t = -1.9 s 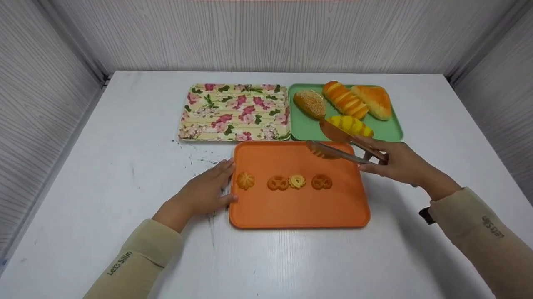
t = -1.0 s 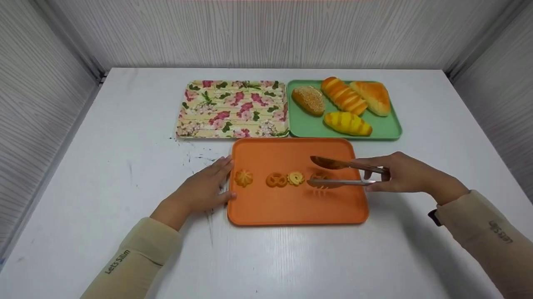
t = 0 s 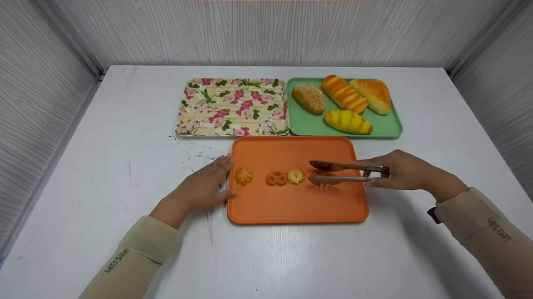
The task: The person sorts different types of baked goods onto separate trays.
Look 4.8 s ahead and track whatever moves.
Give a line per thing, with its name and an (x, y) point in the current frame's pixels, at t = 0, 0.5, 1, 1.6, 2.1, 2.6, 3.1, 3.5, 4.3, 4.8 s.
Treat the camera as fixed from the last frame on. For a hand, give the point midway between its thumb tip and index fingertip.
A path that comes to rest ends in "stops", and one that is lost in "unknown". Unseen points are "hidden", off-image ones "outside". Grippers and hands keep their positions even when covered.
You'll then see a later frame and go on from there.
metal tongs: (348, 173) (348, 172) (344, 167) (325, 150) (307, 128) (285, 119) (270, 117) (262, 120) (264, 117) (278, 130)
dark brown pretzel cookie: (320, 176) (320, 175) (318, 170) (298, 152) (284, 128) (266, 120) (251, 120) (245, 127) stops
right hand: (354, 172) (354, 172) (351, 168) (333, 150) (314, 130) (290, 119) (273, 119) (265, 122) (268, 118) (284, 130)

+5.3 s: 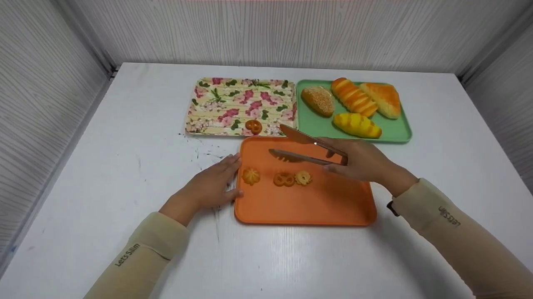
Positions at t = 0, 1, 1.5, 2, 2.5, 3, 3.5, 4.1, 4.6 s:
metal tongs: (310, 149) (331, 175) (331, 176) (330, 176) (330, 173) (332, 175) (330, 170) (316, 137) (301, 124)
pale round swirl cookie: (303, 178) (303, 178) (303, 178) (303, 177) (302, 176) (305, 177) (302, 172) (288, 135) (279, 123)
right hand: (316, 151) (336, 175) (338, 175) (339, 176) (339, 174) (340, 175) (340, 170) (323, 139) (306, 125)

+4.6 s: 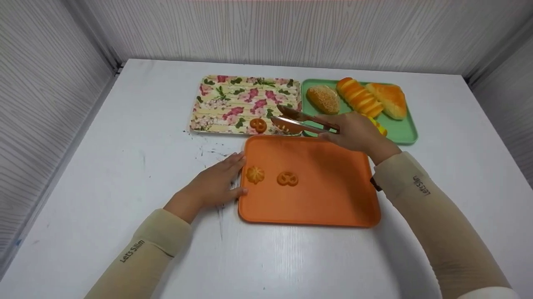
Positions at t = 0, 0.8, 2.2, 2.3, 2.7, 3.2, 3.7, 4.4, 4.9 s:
metal tongs: (306, 123) (303, 125) (316, 149) (315, 153) (315, 166) (314, 172) (314, 174) (312, 168) (310, 144)
golden pretzel cookie: (287, 179) (287, 179) (287, 179) (287, 179) (287, 179) (287, 179) (287, 178) (285, 171) (285, 144)
right hand: (311, 124) (308, 126) (322, 150) (322, 153) (321, 166) (321, 171) (322, 173) (320, 167) (317, 144)

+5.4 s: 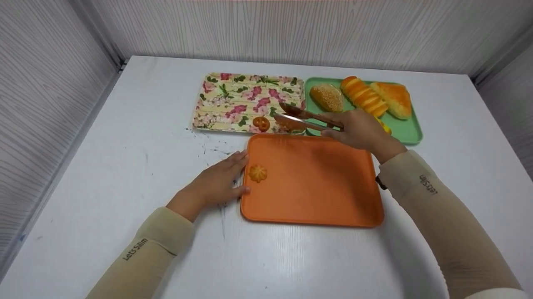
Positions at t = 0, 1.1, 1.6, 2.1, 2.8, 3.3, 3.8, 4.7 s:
metal tongs: (308, 120) (307, 109) (307, 109) (306, 107) (296, 142) (292, 160) (284, 166) (283, 168)
golden pretzel cookie: (287, 119) (290, 108) stops
right hand: (315, 122) (311, 112) (311, 111) (314, 112) (302, 141) (298, 158) (292, 164) (291, 166)

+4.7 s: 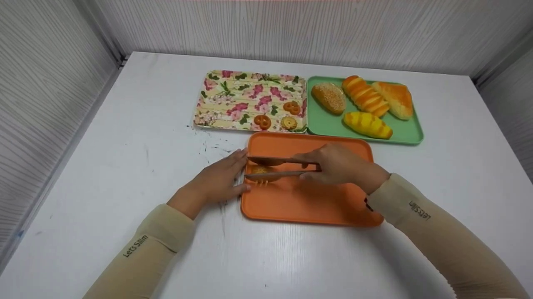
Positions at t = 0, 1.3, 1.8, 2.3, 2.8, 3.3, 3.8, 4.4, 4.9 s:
metal tongs: (284, 167) (294, 116) (293, 109) (293, 112) (293, 112) (296, 103) (320, 102) (372, 118) (395, 141)
golden flower-shaped cookie: (260, 171) (276, 113) stops
right hand: (292, 165) (300, 117) (298, 111) (297, 113) (297, 113) (301, 108) (324, 107) (375, 125) (398, 147)

